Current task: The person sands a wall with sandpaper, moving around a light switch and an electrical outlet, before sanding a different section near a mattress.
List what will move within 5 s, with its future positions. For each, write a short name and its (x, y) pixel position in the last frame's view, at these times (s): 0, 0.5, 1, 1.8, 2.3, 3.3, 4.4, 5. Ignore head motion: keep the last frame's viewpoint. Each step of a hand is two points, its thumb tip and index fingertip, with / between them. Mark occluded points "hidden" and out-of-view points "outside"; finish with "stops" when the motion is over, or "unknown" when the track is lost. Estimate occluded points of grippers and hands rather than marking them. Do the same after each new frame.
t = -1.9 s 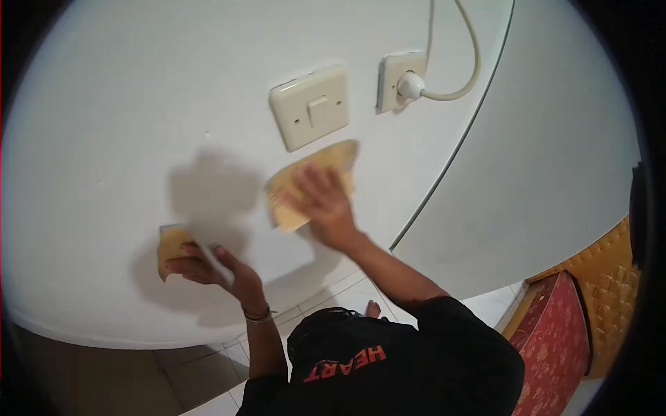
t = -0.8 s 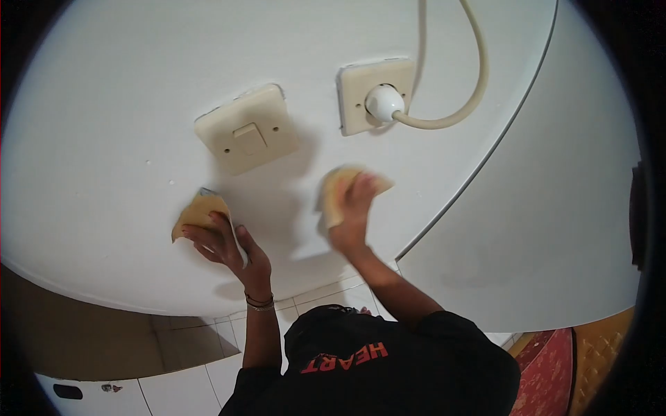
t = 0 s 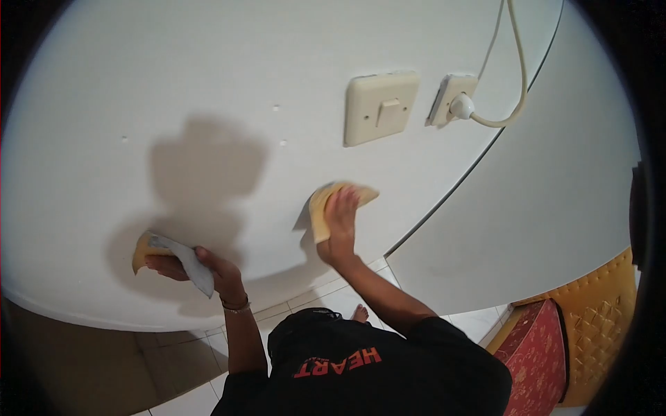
yellow and gray sandpaper sheet: (335, 206) (305, 198) (318, 169) (325, 167) (310, 181) (451, 163) (403, 197) (457, 168)
yellow and gray sandpaper sheet: (170, 258) (175, 256) (180, 257) (177, 235) (180, 237) (254, 221) (227, 240) (227, 248)
left hand: (197, 251)/(151, 264) (207, 248)/(161, 257) (210, 258)/(175, 252) (215, 242)/(183, 220) (215, 250)/(189, 228) (297, 231)/(252, 212) (267, 250)/(216, 224) (266, 254)/(203, 243)
right hand: (329, 218)/(333, 191) (294, 215)/(303, 182) (300, 197)/(312, 155) (312, 204)/(314, 160) (296, 210)/(302, 172) (429, 179)/(451, 153) (377, 210)/(401, 186) (441, 169)/(438, 166)

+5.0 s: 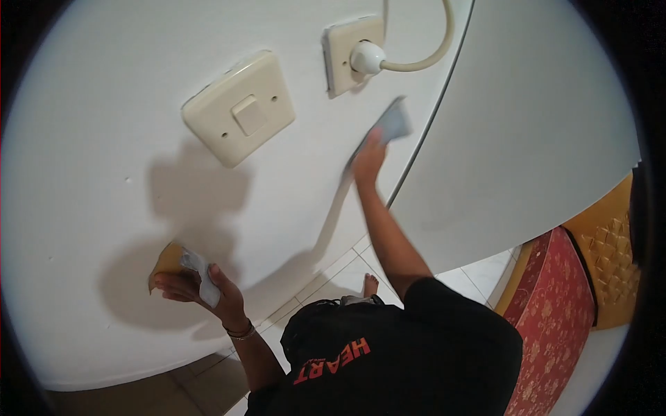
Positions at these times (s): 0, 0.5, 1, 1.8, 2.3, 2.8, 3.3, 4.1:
yellow and gray sandpaper sheet: (390, 124) (399, 125) (427, 80) (344, 155) (333, 166) (315, 174) (272, 248) (350, 217)
yellow and gray sandpaper sheet: (182, 270) (178, 269) (175, 260) (180, 272) (177, 276) (178, 276) (168, 266) (317, 207)
left hand: (213, 266)/(165, 273) (202, 259)/(166, 269) (208, 231)/(174, 252) (207, 255)/(162, 277) (202, 273)/(165, 271) (199, 283)/(172, 273) (197, 275)/(164, 270) (320, 205)/(327, 207)
right hand: (372, 131)/(372, 127) (386, 125)/(391, 125) (415, 79)/(406, 80) (327, 172)/(344, 144) (325, 185)/(336, 156) (303, 194)/(313, 166) (287, 265)/(276, 249) (365, 202)/(349, 209)

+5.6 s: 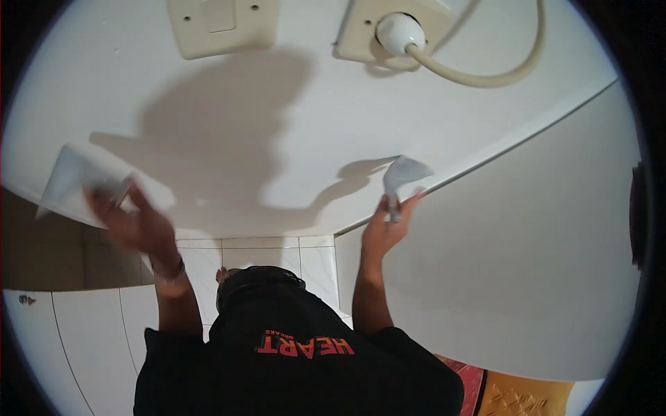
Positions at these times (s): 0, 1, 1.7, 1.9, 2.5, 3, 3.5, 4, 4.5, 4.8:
yellow and gray sandpaper sheet: (403, 179) (362, 139) (317, 162) (348, 133) (266, 190) (253, 185) (248, 187) (239, 180) (337, 145) (444, 129)
yellow and gray sandpaper sheet: (78, 182) (108, 113) (101, 115) (100, 116) (94, 118) (96, 117) (98, 119) (97, 122) (101, 115) (100, 117)
left hand: (130, 177)/(105, 185) (145, 113)/(109, 98) unknown
right hand: (384, 199)/(416, 188) (361, 138)/(355, 149) (311, 163)/(316, 168) (346, 130)/(343, 140) (266, 193)/(280, 199) (256, 186)/(270, 192) (248, 184)/(254, 188) (240, 172)/(252, 183) (350, 139)/(344, 154) (413, 140)/(435, 128)

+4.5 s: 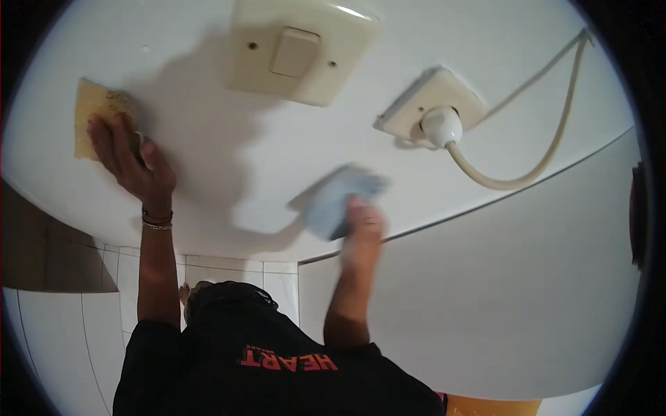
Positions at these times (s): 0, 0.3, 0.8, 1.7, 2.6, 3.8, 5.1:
yellow and gray sandpaper sheet: (341, 200) (438, 197) (445, 180) (466, 178) (399, 167) (380, 158) (370, 172)
yellow and gray sandpaper sheet: (104, 120) (103, 122) (99, 123) (95, 124) (93, 124) (92, 119) (158, 79)
left hand: (146, 141)/(117, 112) (145, 143)/(115, 112) (139, 143)/(107, 115) (137, 143)/(106, 114) (131, 144)/(103, 115) (135, 139)/(104, 109) (191, 108)/(142, 80)
right hand: (355, 197)/(346, 209) (410, 205)/(428, 194) (404, 169)/(442, 165) (446, 167)/(474, 169) (351, 166)/(387, 141) (338, 154)/(395, 135) (344, 185)/(371, 156)

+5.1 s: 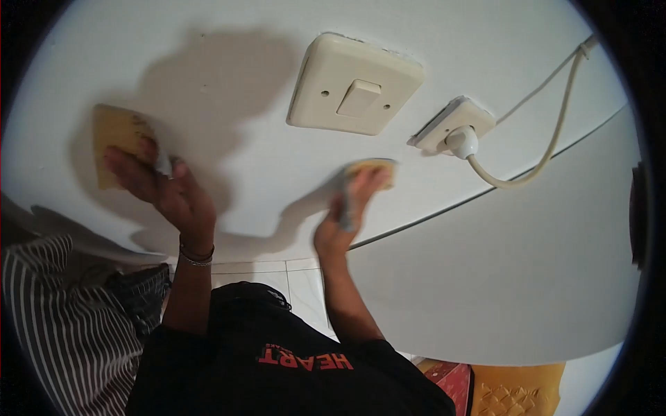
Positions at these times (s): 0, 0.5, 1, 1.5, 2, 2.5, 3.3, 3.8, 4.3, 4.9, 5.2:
yellow and gray sandpaper sheet: (364, 183) (407, 192) (445, 191) (438, 177) (403, 179) (372, 196) (348, 189) (293, 203) (287, 222) (302, 217) (388, 188)
yellow and gray sandpaper sheet: (128, 147) (153, 196) (150, 207) (157, 216) (208, 201) (218, 209) (46, 258) (54, 263) (77, 269) (141, 255) (117, 242)
left hand: (166, 168)/(114, 149) (194, 198)/(160, 172) (199, 205)/(158, 186) (197, 206)/(156, 198) (244, 196)/(205, 197) (254, 210)/(228, 195) (65, 253)/(44, 259) (70, 260)/(51, 265) (91, 271)/(93, 259) (161, 259)/(134, 259) (133, 248)/(121, 240)
right hand: (340, 199)/(363, 168) (391, 187)/(418, 176) (440, 185)/(454, 176) (430, 175)/(429, 170) (387, 177)/(410, 169) (350, 204)/(366, 181) (311, 189)/(323, 180) (265, 207)/(274, 194) (264, 226)/(266, 217) (279, 227)/(303, 211) (378, 185)/(367, 181)

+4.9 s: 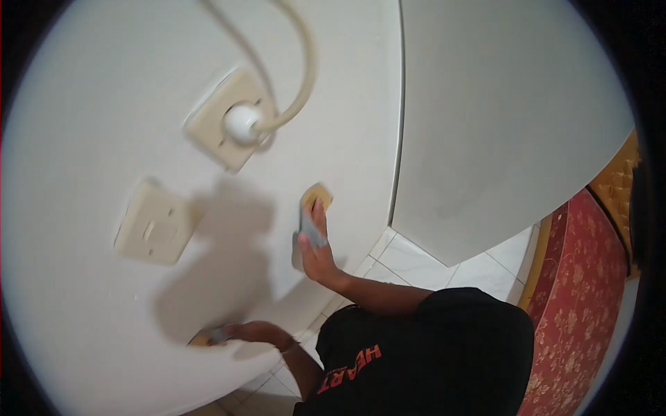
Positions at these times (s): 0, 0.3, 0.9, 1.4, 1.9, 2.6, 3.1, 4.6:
yellow and gray sandpaper sheet: (314, 211) (377, 124) (342, 206) (490, 270) (548, 298) (583, 290) (601, 283) (591, 116)
yellow and gray sandpaper sheet: (210, 337) (186, 339) (249, 306) (368, 296) (438, 281) (545, 256) (520, 211) (564, 67)
left hand: (226, 330)/(208, 344) (198, 335)/(191, 336) (272, 308)/(245, 311) (324, 375)/(326, 370) (441, 278)/(435, 279) (547, 258)/(539, 257) (525, 204)/(519, 211) (564, 62)/(560, 64)
right hand: (301, 236)/(312, 206) (365, 130)/(357, 135) (351, 232)/(348, 217) (500, 369)/(500, 368) (551, 306)/(544, 307) outside (601, 283)/(597, 289) (589, 115)/(587, 118)

